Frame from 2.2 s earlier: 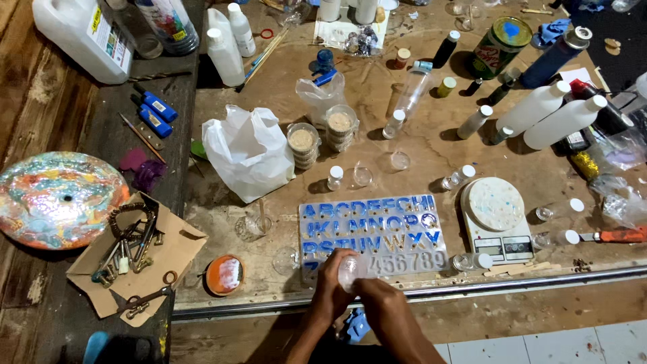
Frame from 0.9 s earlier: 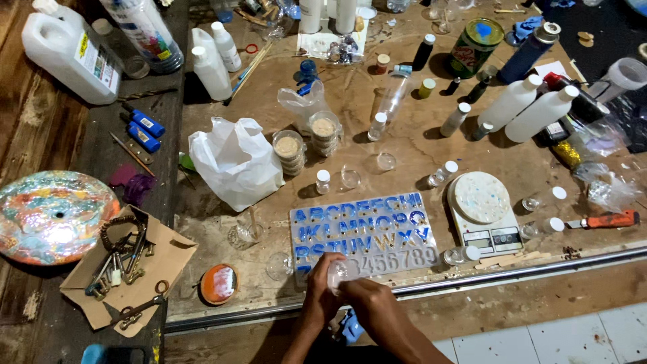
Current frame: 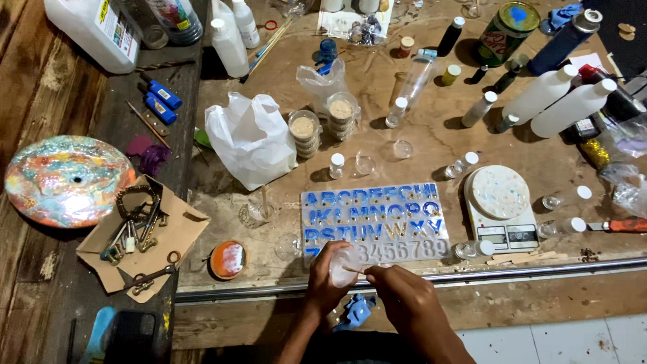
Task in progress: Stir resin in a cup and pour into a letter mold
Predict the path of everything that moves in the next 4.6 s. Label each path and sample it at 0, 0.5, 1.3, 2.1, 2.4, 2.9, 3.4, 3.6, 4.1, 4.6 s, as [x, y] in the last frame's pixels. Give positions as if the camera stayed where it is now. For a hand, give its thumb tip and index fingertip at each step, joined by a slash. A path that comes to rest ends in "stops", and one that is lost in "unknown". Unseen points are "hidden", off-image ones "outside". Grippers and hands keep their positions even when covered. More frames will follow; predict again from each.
thin wooden stirring stick: [357, 271] [365, 271] [354, 263] [359, 254] [358, 255] [355, 255] [352, 256] [351, 256] [353, 258] [343, 275]
right hand: [370, 281]/[367, 277] [385, 286]/[382, 281] [365, 272]/[363, 267] [366, 268]/[358, 257] [363, 273]/[352, 261] [358, 284]/[348, 285] [354, 268]/[347, 266] [357, 275]/[358, 267] [365, 273]/[368, 275] [354, 281]/[356, 283]

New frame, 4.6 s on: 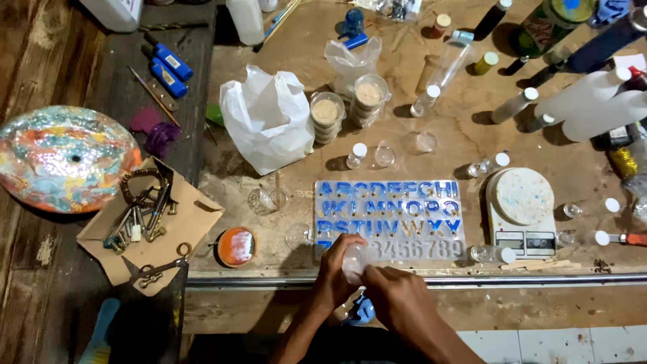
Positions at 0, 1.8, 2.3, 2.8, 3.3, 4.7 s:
small translucent plastic mixing cup: [355, 263] [350, 270] [353, 272] [354, 270] [351, 258] [368, 270]
left hand: [373, 269]/[365, 244] [361, 268]/[362, 258] [358, 267]/[367, 256] [357, 257]/[366, 256] [359, 257]/[357, 241] [360, 255]/[361, 268]

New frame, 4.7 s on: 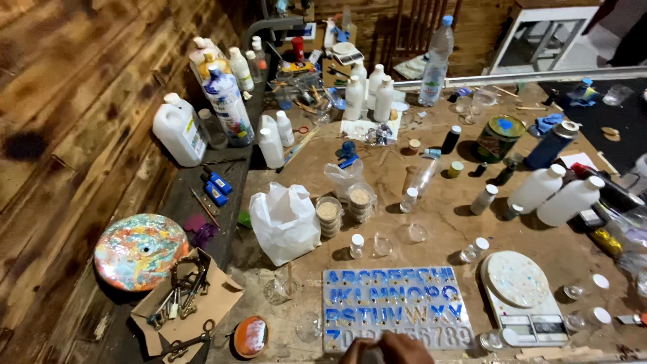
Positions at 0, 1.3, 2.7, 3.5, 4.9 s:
small translucent plastic mixing cup: [372, 357] [356, 343] stops
left hand: [364, 341]/[365, 354] [372, 343]/[362, 326] [379, 346]/[366, 318] [378, 348]/[365, 324] [379, 348]/[366, 324]
right hand: [366, 353]/[375, 356] outside [382, 348]/[376, 342] [380, 352]/[374, 346] [378, 359]/[375, 357]

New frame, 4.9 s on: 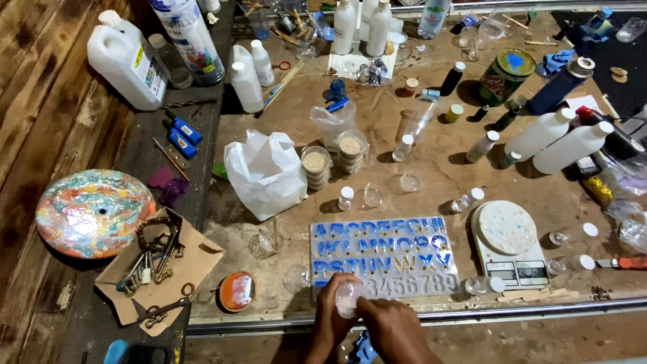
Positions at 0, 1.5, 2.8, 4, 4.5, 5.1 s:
right hand: [368, 313]/[365, 311] [383, 302]/[383, 305] [381, 305]/[373, 298] [376, 321]/[373, 316] [377, 301]/[368, 297] [368, 303]/[357, 300]

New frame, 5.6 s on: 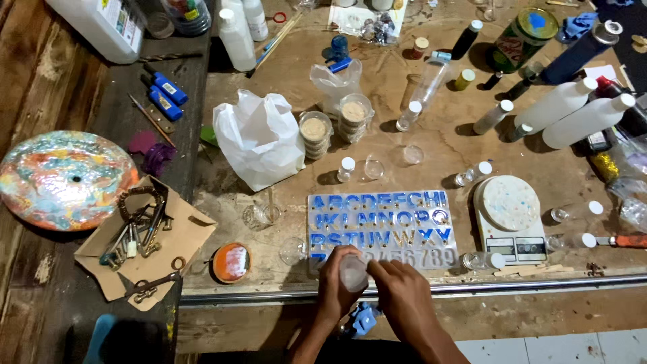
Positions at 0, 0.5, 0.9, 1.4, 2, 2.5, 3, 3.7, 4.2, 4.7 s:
thin wooden stirring stick: [364, 263] [358, 278] [358, 272] [360, 274] [359, 264] [364, 271] [370, 278] [366, 285] [371, 284] [363, 280]
left hand: [365, 277]/[359, 257] [367, 277]/[354, 260] [367, 276]/[358, 257] [365, 277]/[355, 256] [366, 278]/[356, 255] [367, 276]/[357, 257] [367, 283]/[359, 257] [368, 288]/[362, 259] [373, 289]/[356, 263] [365, 290]/[346, 257]
right hand: [381, 280]/[368, 273] [377, 294]/[372, 293] [375, 291]/[368, 286] [377, 287]/[370, 285] [374, 279]/[371, 279] [369, 285]/[359, 280] [385, 292]/[393, 300] [375, 293]/[388, 298] [387, 295]/[401, 305] [375, 288]/[385, 295]

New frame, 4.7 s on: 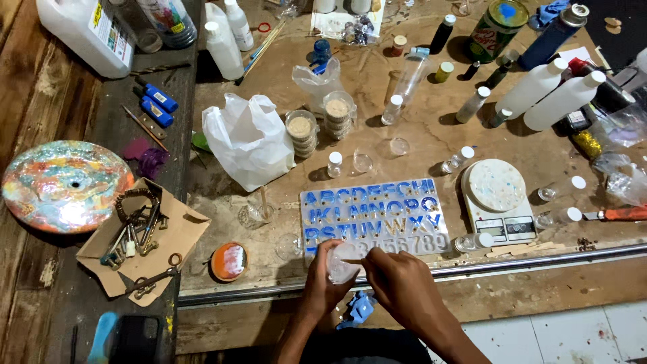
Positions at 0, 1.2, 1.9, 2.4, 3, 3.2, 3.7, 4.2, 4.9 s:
small translucent plastic mixing cup: [343, 263] [308, 268] [294, 257] [288, 252] stops
thin wooden stirring stick: [354, 261] [335, 265] [336, 245] [335, 243] [329, 241] stops
left hand: [358, 273]/[339, 243] [325, 275]/[309, 254] [306, 267]/[292, 247] [294, 262]/[285, 239] [296, 262]/[285, 240] [297, 260]/[287, 238] [292, 257]/[286, 237] stops
right hand: [366, 267]/[376, 274] [355, 265]/[347, 270] [355, 248]/[344, 248] [353, 241]/[346, 243] [352, 241]/[344, 241] [352, 239]/[343, 240] [346, 240]/[339, 240] stops

